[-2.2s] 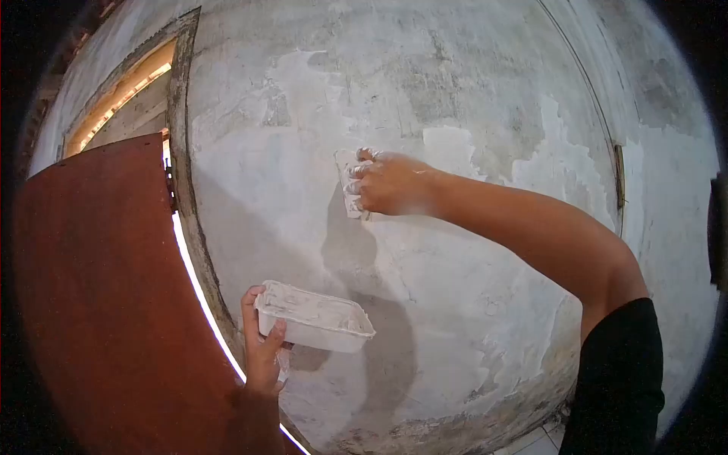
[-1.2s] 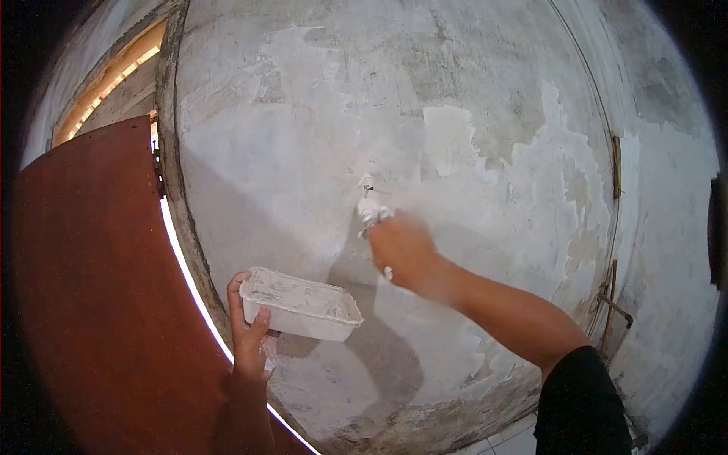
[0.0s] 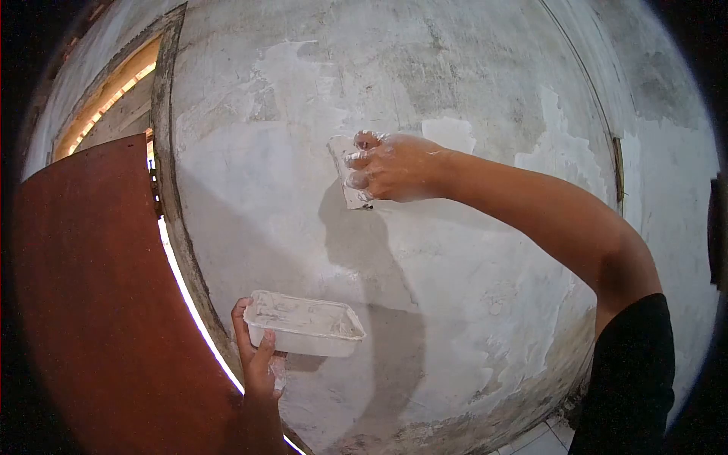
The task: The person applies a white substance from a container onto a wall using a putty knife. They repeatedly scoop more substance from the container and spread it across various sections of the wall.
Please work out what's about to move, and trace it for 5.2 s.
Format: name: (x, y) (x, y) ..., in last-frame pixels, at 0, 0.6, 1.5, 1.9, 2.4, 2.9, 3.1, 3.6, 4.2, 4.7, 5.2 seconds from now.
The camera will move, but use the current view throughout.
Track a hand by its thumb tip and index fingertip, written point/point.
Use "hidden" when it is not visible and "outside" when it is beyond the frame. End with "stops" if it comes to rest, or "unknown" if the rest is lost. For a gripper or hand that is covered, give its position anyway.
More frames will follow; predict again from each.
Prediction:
white plastic container: (304, 323) (300, 324) (297, 289) (311, 297) (402, 284) (512, 253) (515, 267) (509, 268) (518, 294) (513, 350) (545, 391)
red putty knife: (349, 172) (418, 206) (410, 137) (391, 197) (491, 142) (518, 112) (496, 122) (502, 172) (511, 147) (537, 291) (588, 372)
left hand: (274, 333)/(250, 299) (265, 332)/(244, 298) (258, 285)/(245, 240) (271, 298)/(252, 254) (375, 284)/(328, 236) (511, 251)/(450, 207) (514, 266)/(461, 228) (511, 271)/(455, 238) (513, 297)/(472, 264) (487, 351)/(489, 330) (520, 382)/(532, 373)
right hand: (376, 187)/(382, 192) (432, 231)/(432, 232) (444, 157)/(431, 140) (421, 216)/(398, 210) (498, 175)/(491, 170) (534, 126)/(528, 122) (508, 161)/(506, 156) (506, 202)/(497, 190) (522, 164)/(514, 154) (546, 303)/(541, 297) (595, 369)/(590, 371)

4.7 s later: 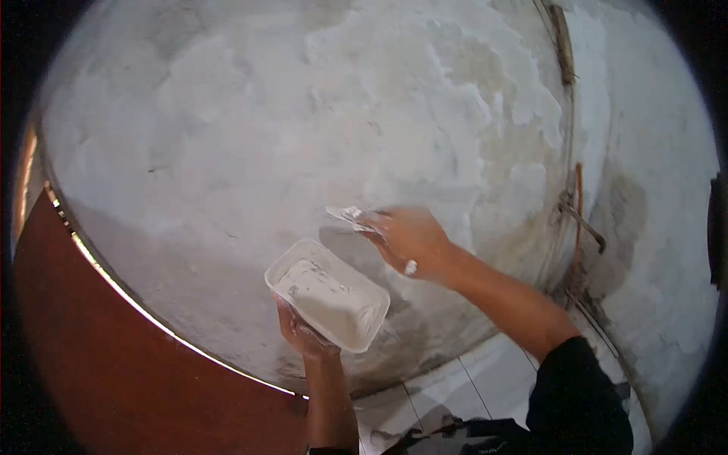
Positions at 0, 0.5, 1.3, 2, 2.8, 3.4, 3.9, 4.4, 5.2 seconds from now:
white plastic container: (328, 295) (417, 340) (456, 382) (536, 322) (550, 306) (553, 299) (540, 293) (542, 291) (546, 297)
red putty knife: (354, 217) (486, 325) (516, 357) (583, 303) (589, 295) (578, 304) (581, 318) (567, 329) (584, 314)
left hand: (274, 299)/(292, 268) (376, 326)/(401, 313) (421, 373)/(450, 360) (506, 315)/(526, 300) (529, 302)/(533, 289) (535, 293)/(535, 278) (522, 290)/(526, 277) (526, 297)/(524, 279) (523, 292)/(534, 281)
right hand: (367, 236)/(366, 224) (496, 324)/(491, 324) (521, 372)/(519, 363) (592, 309)/(587, 306) (595, 308)/(593, 305) (584, 314)/(582, 306) (589, 306)/(589, 303) (569, 313)/(571, 313) (587, 303)/(584, 300)

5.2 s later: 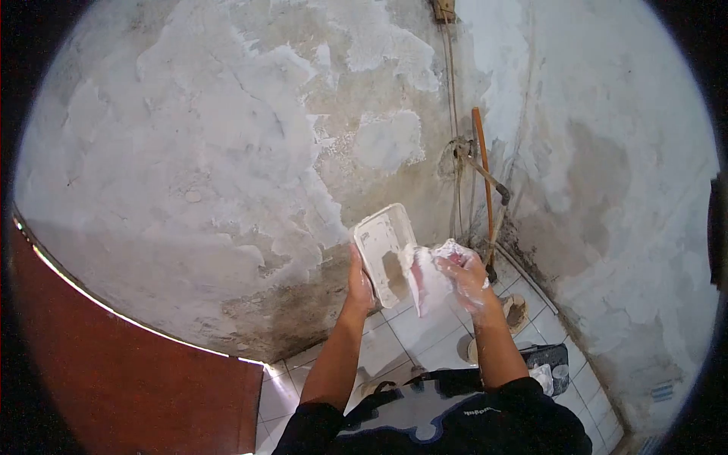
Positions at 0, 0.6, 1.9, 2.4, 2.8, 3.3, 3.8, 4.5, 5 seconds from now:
white plastic container: (387, 254) (324, 245) (276, 261) (273, 254) (280, 245) (268, 259) (266, 252) (257, 256) (268, 239)
red putty knife: (432, 276) (393, 229) (333, 184) (350, 188) (368, 229) (346, 196) (351, 171) (329, 154) (332, 174)
left hand: (349, 247)/(375, 236) (290, 252)/(312, 232) (250, 270)/(262, 254) (245, 261)/(259, 246) (251, 252)/(264, 237) (240, 266)/(255, 249) (237, 262)/(250, 247) (228, 265)/(243, 249) (237, 247)/(254, 228)
right hand: (435, 264)/(434, 259) (401, 231)/(400, 222) (334, 206)/(328, 190) (353, 211)/(353, 199) (371, 245)/(367, 234) (344, 217)/(343, 203) (345, 197)/(346, 181) (336, 178)/(332, 160) (346, 195)/(341, 182)

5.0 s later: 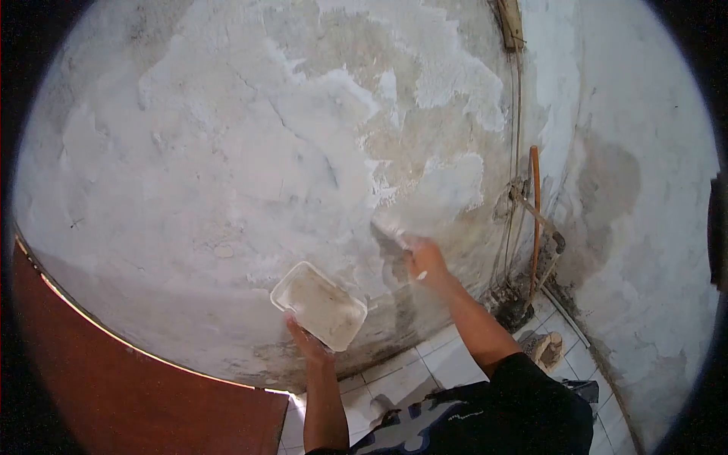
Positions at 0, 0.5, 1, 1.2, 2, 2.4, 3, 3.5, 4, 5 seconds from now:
white plastic container: (320, 306) (320, 273) (325, 279) (328, 273) (309, 261) (308, 267) (303, 258) (313, 257) (318, 257) (313, 270)
red putty knife: (391, 229) (393, 213) (412, 148) (395, 209) (409, 166) (372, 156) (395, 173) (391, 94) (432, 173) (424, 140)
left hand: (283, 316)/(301, 291) (283, 285)/(302, 258) (284, 291)/(304, 262) (288, 283)/(309, 255) (267, 275)/(287, 243) (268, 281)/(289, 251) (262, 271)/(282, 238) (272, 271)/(294, 241) (275, 266)/(299, 237) (273, 279)/(294, 248)
right hand: (408, 254)/(401, 239) (396, 238)/(387, 221) (419, 170)/(416, 150) (403, 222)/(389, 203) (423, 187)/(413, 178) (388, 178)/(380, 165) (406, 195)/(394, 182) (418, 118)/(400, 99) (446, 185)/(435, 177) (423, 160)/(428, 149)

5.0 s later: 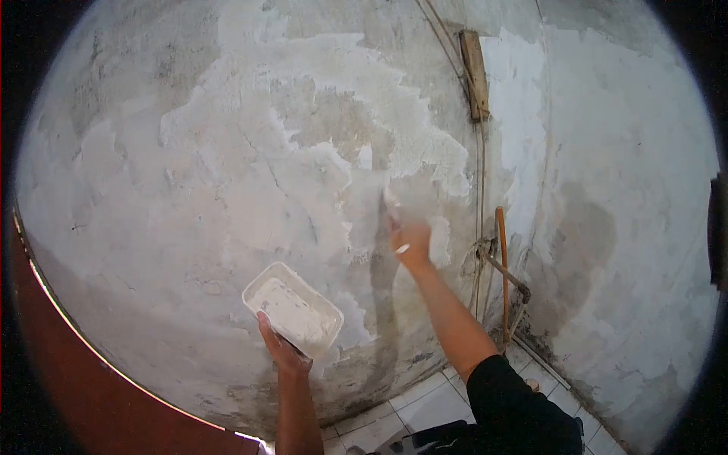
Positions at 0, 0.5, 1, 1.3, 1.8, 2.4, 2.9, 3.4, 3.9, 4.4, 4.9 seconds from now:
white plastic container: (292, 311) (286, 313) (291, 319) (290, 320) (283, 320) (284, 321) (293, 320) (271, 277) (243, 184) (236, 179) (234, 170)
red putty knife: (394, 206) (382, 240) (397, 256) (359, 271) (394, 241) (378, 289) (371, 285) (375, 179) (352, 201) (366, 123) (387, 164)
left hand: (258, 314)/(277, 291) (250, 321)/(267, 298) (257, 324)/(275, 305) (258, 324)/(272, 304) (264, 323)/(263, 304) (256, 328)/(264, 305) (269, 325)/(272, 304) (227, 273)/(252, 251) (192, 171)/(231, 155) (191, 160)/(233, 149) (186, 151)/(229, 137)
right hand: (392, 223)/(397, 214) (384, 267)/(377, 249) (401, 276)/(400, 266) (364, 285)/(360, 268) (396, 257)/(394, 244) (388, 303)/(384, 295) (375, 300)/(366, 286) (384, 199)/(381, 185) (362, 222)/(352, 203) (372, 138)/(377, 137) (416, 174)/(400, 170)

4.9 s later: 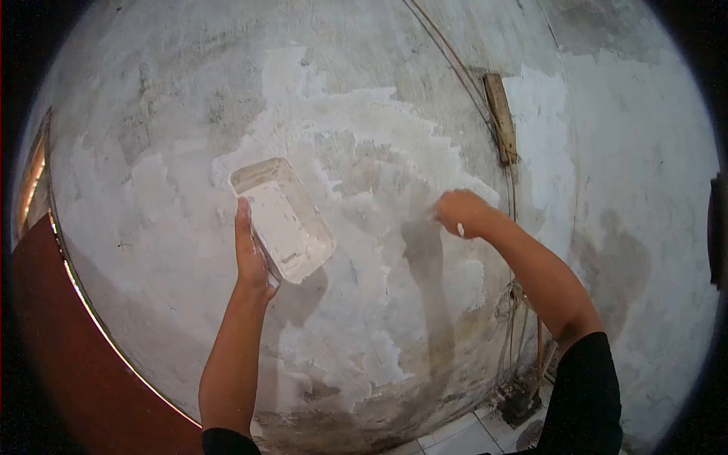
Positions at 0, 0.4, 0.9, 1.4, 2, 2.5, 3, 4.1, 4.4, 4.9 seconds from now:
white plastic container: (282, 220) (274, 225) (276, 227) (278, 225) (277, 226) (277, 227) (300, 225) (352, 277) (346, 327) (309, 359)
red putty knife: (423, 213) (361, 186) (407, 118) (434, 179) (408, 191) (448, 152) (429, 219) (444, 265) (416, 295) (352, 338)
left hand: (238, 200)/(276, 188) (232, 213)/(263, 194) (241, 212)/(268, 199) (243, 207)/(271, 198) (237, 210)/(266, 197) (236, 216)/(264, 204) (266, 208)/(294, 201) (318, 274)/(339, 260) (316, 331)/(331, 317) (286, 365)/(294, 353)
right hand: (450, 221)/(435, 217) (369, 210)/(353, 190) (407, 130)/(408, 129) (463, 184)/(442, 182) (423, 209)/(417, 199) (456, 160)/(456, 156) (445, 227)/(428, 219) (462, 268)/(457, 259) (431, 297)/(429, 288) (365, 352)/(357, 340)

